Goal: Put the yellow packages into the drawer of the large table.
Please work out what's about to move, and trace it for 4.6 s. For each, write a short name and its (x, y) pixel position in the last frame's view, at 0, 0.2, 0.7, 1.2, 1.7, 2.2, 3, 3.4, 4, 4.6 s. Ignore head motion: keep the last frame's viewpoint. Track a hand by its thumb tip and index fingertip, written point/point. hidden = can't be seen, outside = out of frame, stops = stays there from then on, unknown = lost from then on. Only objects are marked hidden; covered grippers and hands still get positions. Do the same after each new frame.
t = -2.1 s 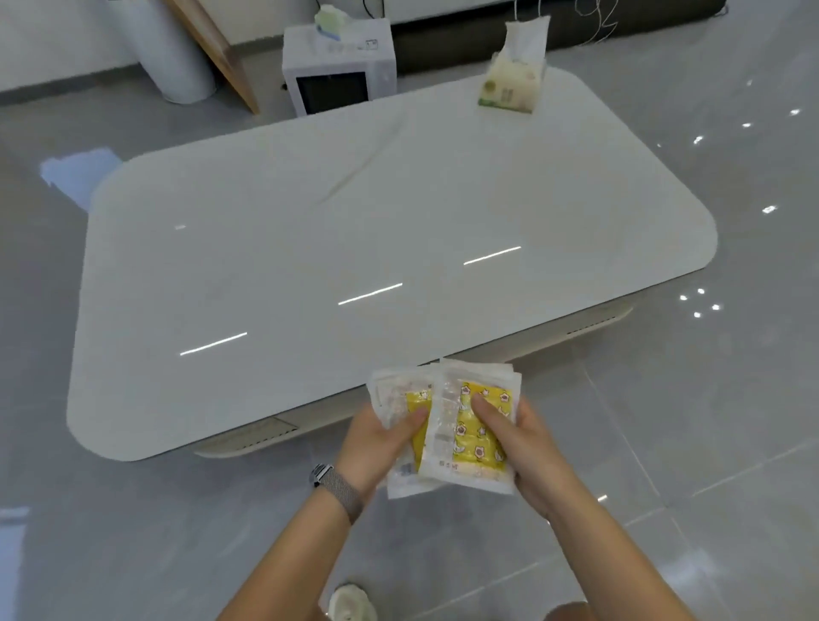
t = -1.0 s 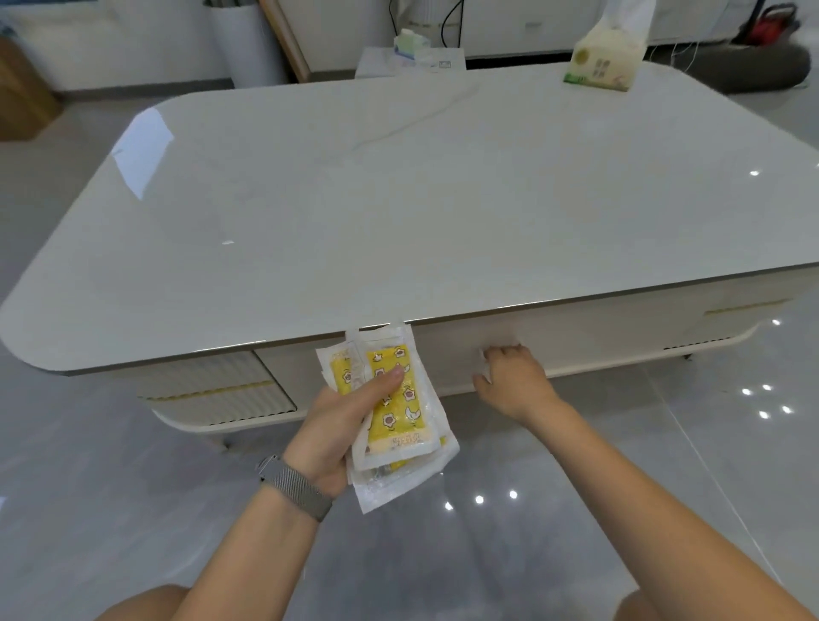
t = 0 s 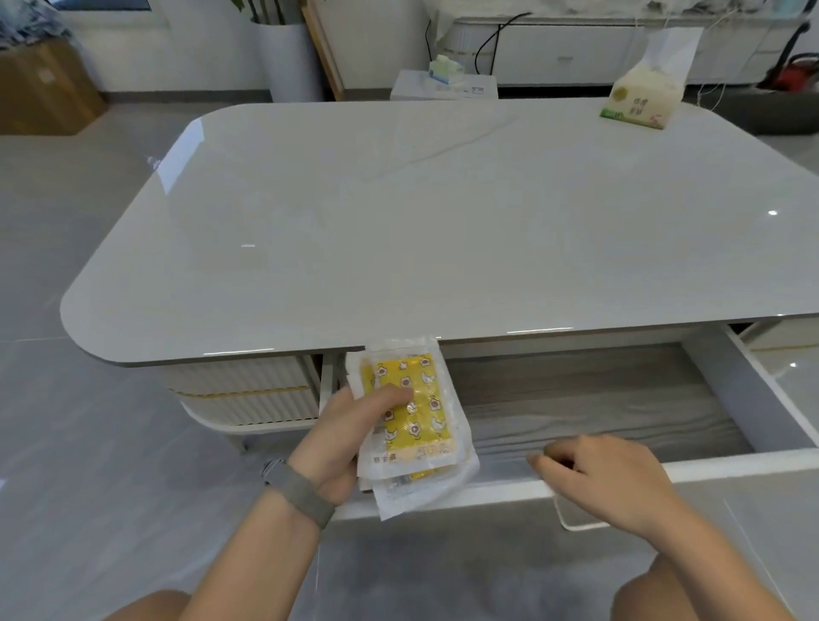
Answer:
stack of yellow packets: (412, 423) (450, 435) (483, 407) (478, 413) (431, 408) (436, 415) (435, 410) (433, 403) (442, 415) (442, 415)
wide white table drawer: (569, 467) (566, 486) (566, 486) (566, 486) (566, 486) (566, 486) (566, 486) (566, 486) (566, 492) (549, 404)
packet with pale printed back: hidden hidden (414, 444) (393, 418) (370, 395) (372, 396) (368, 402) (367, 401) (392, 393) (392, 393)
left hand: (411, 395)/(419, 382) (447, 416)/(450, 402) (443, 431)/(432, 441) (403, 465)/(422, 428) (393, 415)/(383, 393) (400, 428)/(385, 395) (402, 430)/(381, 387) (401, 430)/(382, 391) (441, 428)/(425, 443) (444, 417)/(421, 429)
right hand: (527, 446)/(579, 478) (538, 430)/(527, 472) (476, 402)/(479, 406) (477, 411)/(483, 413) (432, 398)/(443, 400) (424, 383)/(469, 368) (435, 487)/(443, 493) (428, 464)/(441, 463) (547, 543)/(591, 568) (503, 433)/(517, 431)

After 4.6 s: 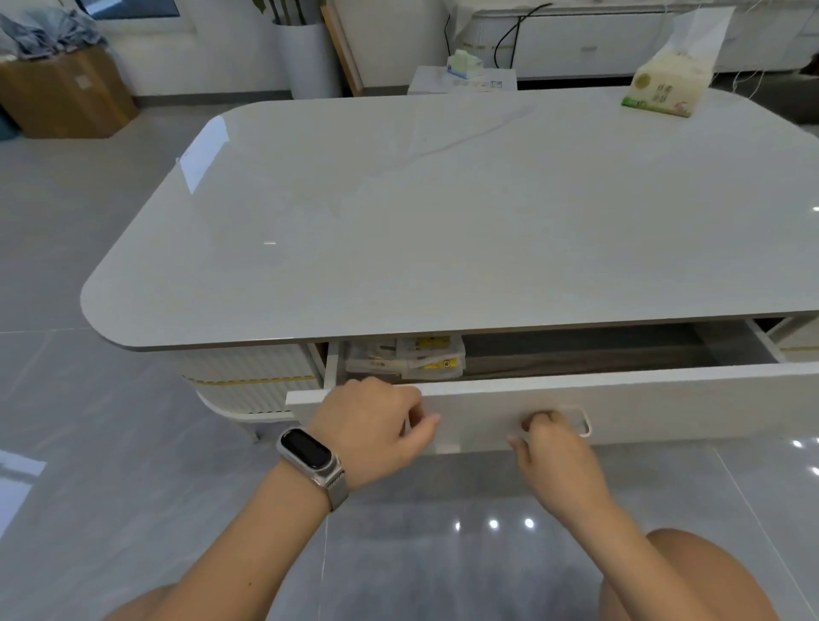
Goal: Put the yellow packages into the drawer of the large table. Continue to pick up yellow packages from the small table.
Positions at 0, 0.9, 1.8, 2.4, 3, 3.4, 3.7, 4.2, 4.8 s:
wide white table drawer: (557, 399) (519, 318) hidden hidden hidden hidden hidden hidden hidden
left hand: (441, 407)/(419, 419) (242, 385)/(251, 382) unknown
right hand: (507, 428)/(522, 426) (434, 362)/(440, 355) unknown

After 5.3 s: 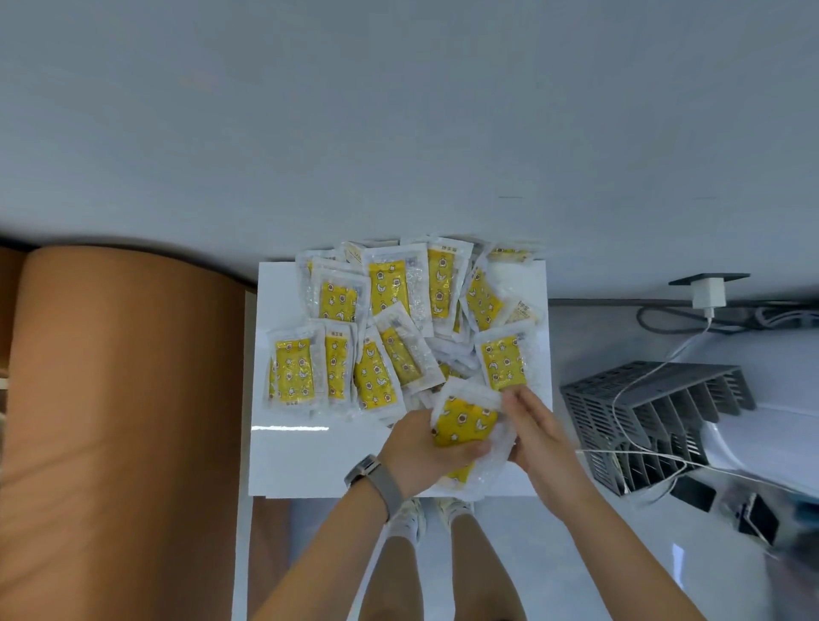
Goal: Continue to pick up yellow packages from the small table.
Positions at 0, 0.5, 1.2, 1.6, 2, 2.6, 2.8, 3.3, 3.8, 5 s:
bunch of yellow and white packets: (467, 433) (373, 447) (399, 461) (400, 441) (317, 454) (225, 478) (213, 477) (271, 372) (277, 363) outside
bunch of yellow cartoon-print packets: (504, 361) (504, 361) (504, 361) (504, 361) (506, 363) (559, 365) (410, 376) (294, 351) (299, 351) outside
left hand: (495, 444)/(480, 430) (382, 437)/(386, 442) (398, 424)/(421, 439) (391, 417)/(401, 427) (308, 430)/(320, 426) (193, 461)/(209, 458) (182, 462)/(200, 455) (232, 354)/(261, 349) (239, 345)/(273, 334) outside
right hand: (501, 392)/(489, 405) (441, 434)/(500, 404) (481, 435)/(458, 437) (479, 369)/(476, 377) (482, 378)/(542, 347) (529, 362)/(555, 366) (400, 357)/(402, 373) (282, 355)/(282, 367) (286, 359)/(296, 348) outside

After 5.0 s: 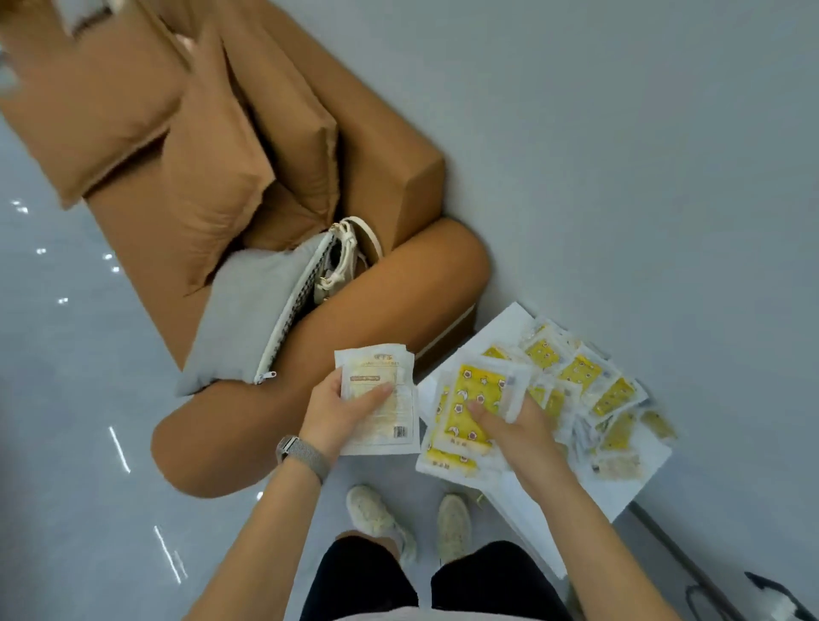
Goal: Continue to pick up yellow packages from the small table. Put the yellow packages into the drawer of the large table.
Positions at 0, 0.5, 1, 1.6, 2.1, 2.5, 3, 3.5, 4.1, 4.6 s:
bunch of yellow and white packets: (377, 399) outside outside outside outside outside outside outside outside outside
bunch of yellow cartoon-print packets: (473, 412) outside outside outside outside outside outside outside outside outside
left hand: (394, 389)/(383, 375) outside outside outside outside outside outside outside outside outside
right hand: (467, 402)/(471, 386) outside/(56, 578) outside outside outside outside outside outside outside outside

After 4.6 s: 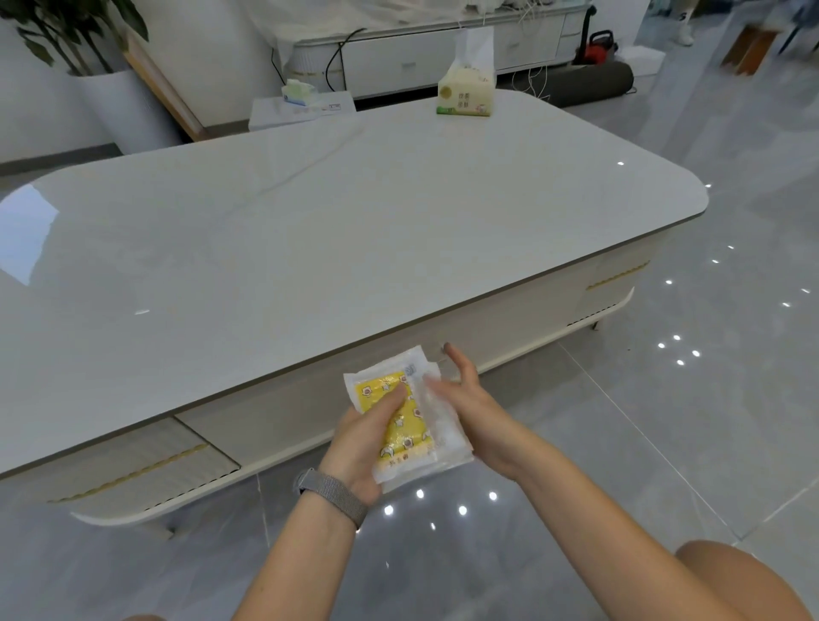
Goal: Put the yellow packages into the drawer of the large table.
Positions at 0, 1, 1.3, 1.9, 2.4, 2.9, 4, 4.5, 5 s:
wide white table drawer: (409, 343) (426, 356) (444, 382) (462, 422) (476, 450) (476, 452) (476, 452) (483, 454) (476, 426)
bunch of yellow and white packets: (409, 425) (380, 419) (374, 416) (365, 415) (383, 416) (395, 422) (399, 410) (406, 417) (406, 417)
bunch of yellow cartoon-print packets: (402, 416) (371, 412) (364, 409) (355, 408) (375, 411) (392, 417) (395, 408) (401, 414) (401, 414)
left hand: (413, 389)/(421, 390) (378, 371)/(386, 372) (373, 364)/(381, 364) (363, 361)/(368, 360) (386, 365)/(373, 371) (374, 371)/(401, 388) (326, 452)/(342, 435) (373, 412)/(370, 427) (370, 404)/(349, 447)
right hand: (419, 377)/(437, 345) (429, 400)/(422, 373) (438, 363)/(451, 377) (462, 377)/(501, 391) (483, 417)/(534, 434) (385, 391)/(375, 397) (401, 394)/(419, 375) (476, 463)/(519, 483) (462, 433)/(497, 452)

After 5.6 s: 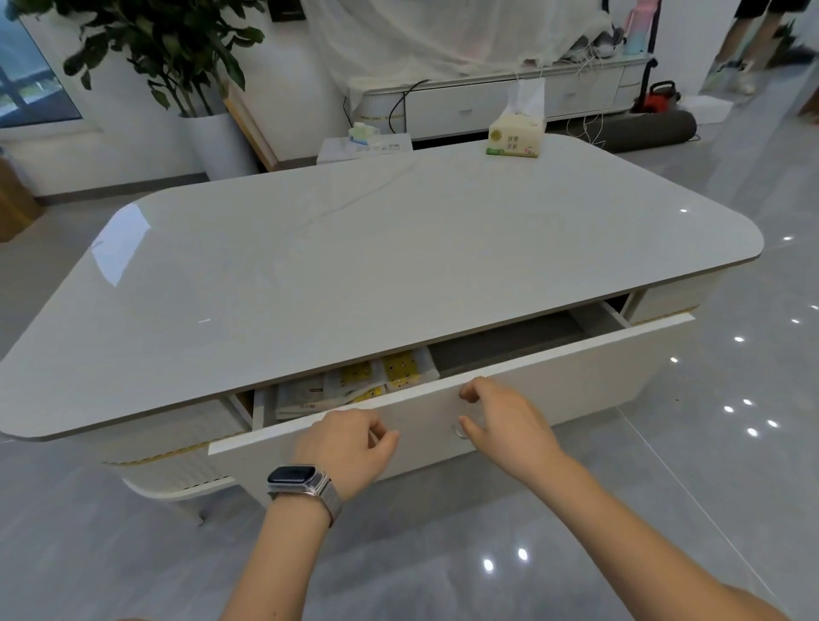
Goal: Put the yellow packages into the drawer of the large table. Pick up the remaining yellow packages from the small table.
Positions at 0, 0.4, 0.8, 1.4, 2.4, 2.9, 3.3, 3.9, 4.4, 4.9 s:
wide white table drawer: (467, 403) (453, 380) (446, 380) (444, 357) (444, 357) hidden hidden hidden hidden hidden
left hand: (399, 422)/(386, 442) (382, 424)/(379, 418) (390, 422)/(387, 413) (423, 396)/(423, 370) unknown
right hand: (459, 411)/(459, 384) (449, 416)/(444, 365) (442, 414)/(434, 363) (511, 376)/(503, 363) unknown

